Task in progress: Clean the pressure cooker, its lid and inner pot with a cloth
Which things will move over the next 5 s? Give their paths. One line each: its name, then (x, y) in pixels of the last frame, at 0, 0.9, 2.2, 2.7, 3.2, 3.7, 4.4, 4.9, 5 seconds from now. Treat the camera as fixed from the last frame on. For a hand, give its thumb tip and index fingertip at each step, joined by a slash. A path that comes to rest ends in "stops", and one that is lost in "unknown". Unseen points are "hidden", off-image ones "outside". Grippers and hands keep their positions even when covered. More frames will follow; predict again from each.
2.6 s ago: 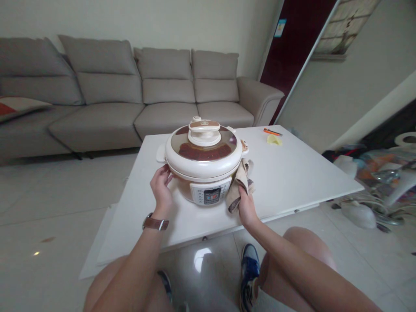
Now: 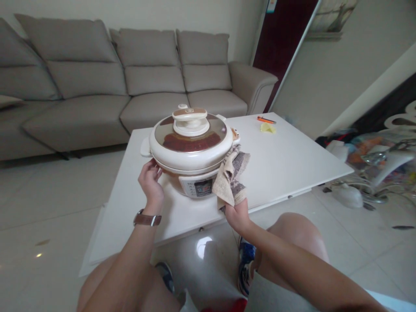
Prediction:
beige patterned cloth: (230, 179) (187, 194) (245, 177) (233, 176) (230, 183) (227, 191) stops
right hand: (223, 195)/(219, 181) (193, 217)/(187, 211) (252, 176)/(251, 171) (233, 175)/(232, 169) unknown

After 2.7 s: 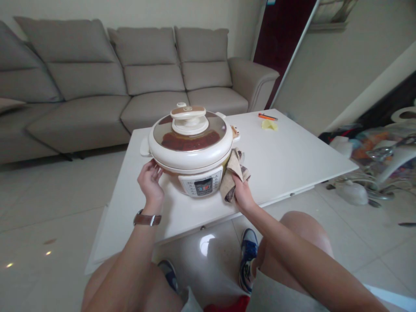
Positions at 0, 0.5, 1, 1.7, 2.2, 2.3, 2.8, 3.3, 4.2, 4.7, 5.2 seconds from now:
beige patterned cloth: (233, 174) (230, 182) (227, 190) (228, 190) (227, 190) (227, 190) (227, 190) (236, 169) (237, 160) (178, 142) (188, 140)

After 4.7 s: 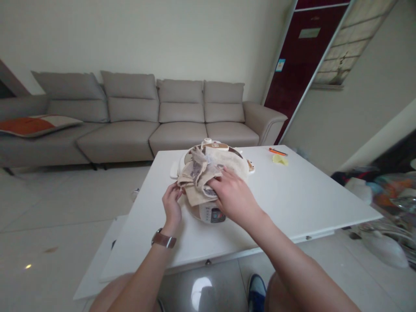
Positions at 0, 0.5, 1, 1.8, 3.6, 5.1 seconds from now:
beige patterned cloth: (207, 172) (215, 171) (199, 189) (191, 223) (264, 201) hidden
left hand: (179, 190)/(181, 185) (179, 189)/(181, 185) (163, 182)/(167, 182) (158, 186)/(164, 183) (165, 187)/(172, 185) (167, 187)/(173, 186)
right hand: (219, 190)/(204, 185) (230, 186)/(216, 184) (203, 211)/(188, 203) (192, 238)/(186, 231) (270, 204)/(269, 200) unknown

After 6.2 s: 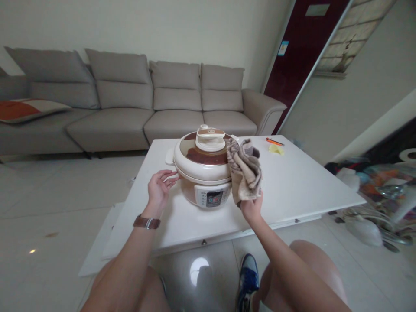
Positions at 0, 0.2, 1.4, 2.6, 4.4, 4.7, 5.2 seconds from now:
beige patterned cloth: (244, 170) (251, 181) (211, 157) (302, 149) hidden (264, 198) (258, 199)
left hand: (164, 173)/(170, 173) (164, 173)/(170, 173) (164, 172)/(170, 172) (162, 173)/(169, 172) (168, 175)/(172, 174) (168, 175)/(173, 174) (185, 186)/(177, 178)
right hand: (240, 186)/(241, 174) (246, 187)/(243, 182) (208, 181)/(202, 171) (314, 140)/(307, 141) unknown

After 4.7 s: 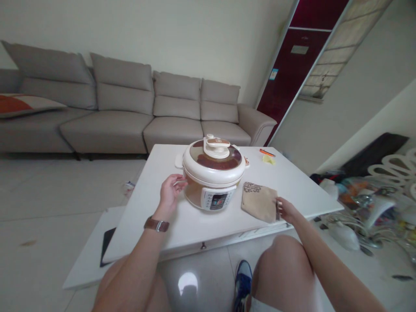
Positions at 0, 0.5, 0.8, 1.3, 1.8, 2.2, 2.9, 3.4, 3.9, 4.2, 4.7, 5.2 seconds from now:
white and gold pressure cooker with lid: (214, 173) (214, 173) (214, 173) (217, 171) (220, 167) stops
left hand: (178, 177)/(181, 177) (192, 188)/(184, 181) (205, 196)/(189, 183) (212, 198)/(189, 182) (203, 188)/(187, 172) (212, 194)/(203, 196) (211, 195)/(200, 195) (206, 194)/(195, 193) (206, 194)/(195, 194) stops
right hand: (274, 198)/(275, 198) (253, 176)/(252, 178) (253, 164)/(248, 166) (252, 163)/(249, 160) (259, 170)/(256, 166) (258, 170)/(256, 167) (258, 176)/(258, 173) (256, 174)/(259, 179) (252, 172)/(253, 174) stops

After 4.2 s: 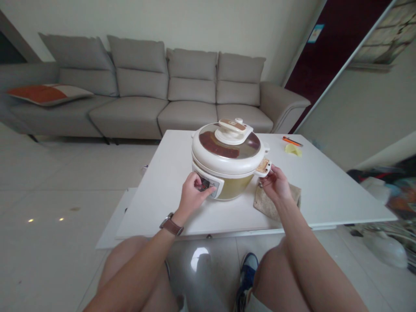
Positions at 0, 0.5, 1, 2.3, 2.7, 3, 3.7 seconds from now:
left hand: (214, 187)/(199, 186) (213, 184)/(202, 188) (213, 186)/(202, 188) (209, 183)/(200, 181) (207, 181)/(198, 178) (206, 180)/(198, 179) (196, 171)/(192, 168)
right hand: (269, 165)/(268, 165) (269, 164)/(268, 164) (269, 165)/(268, 166) (268, 168)/(268, 162) (269, 168)/(270, 163) (269, 168)/(268, 163) (256, 173)/(259, 166)

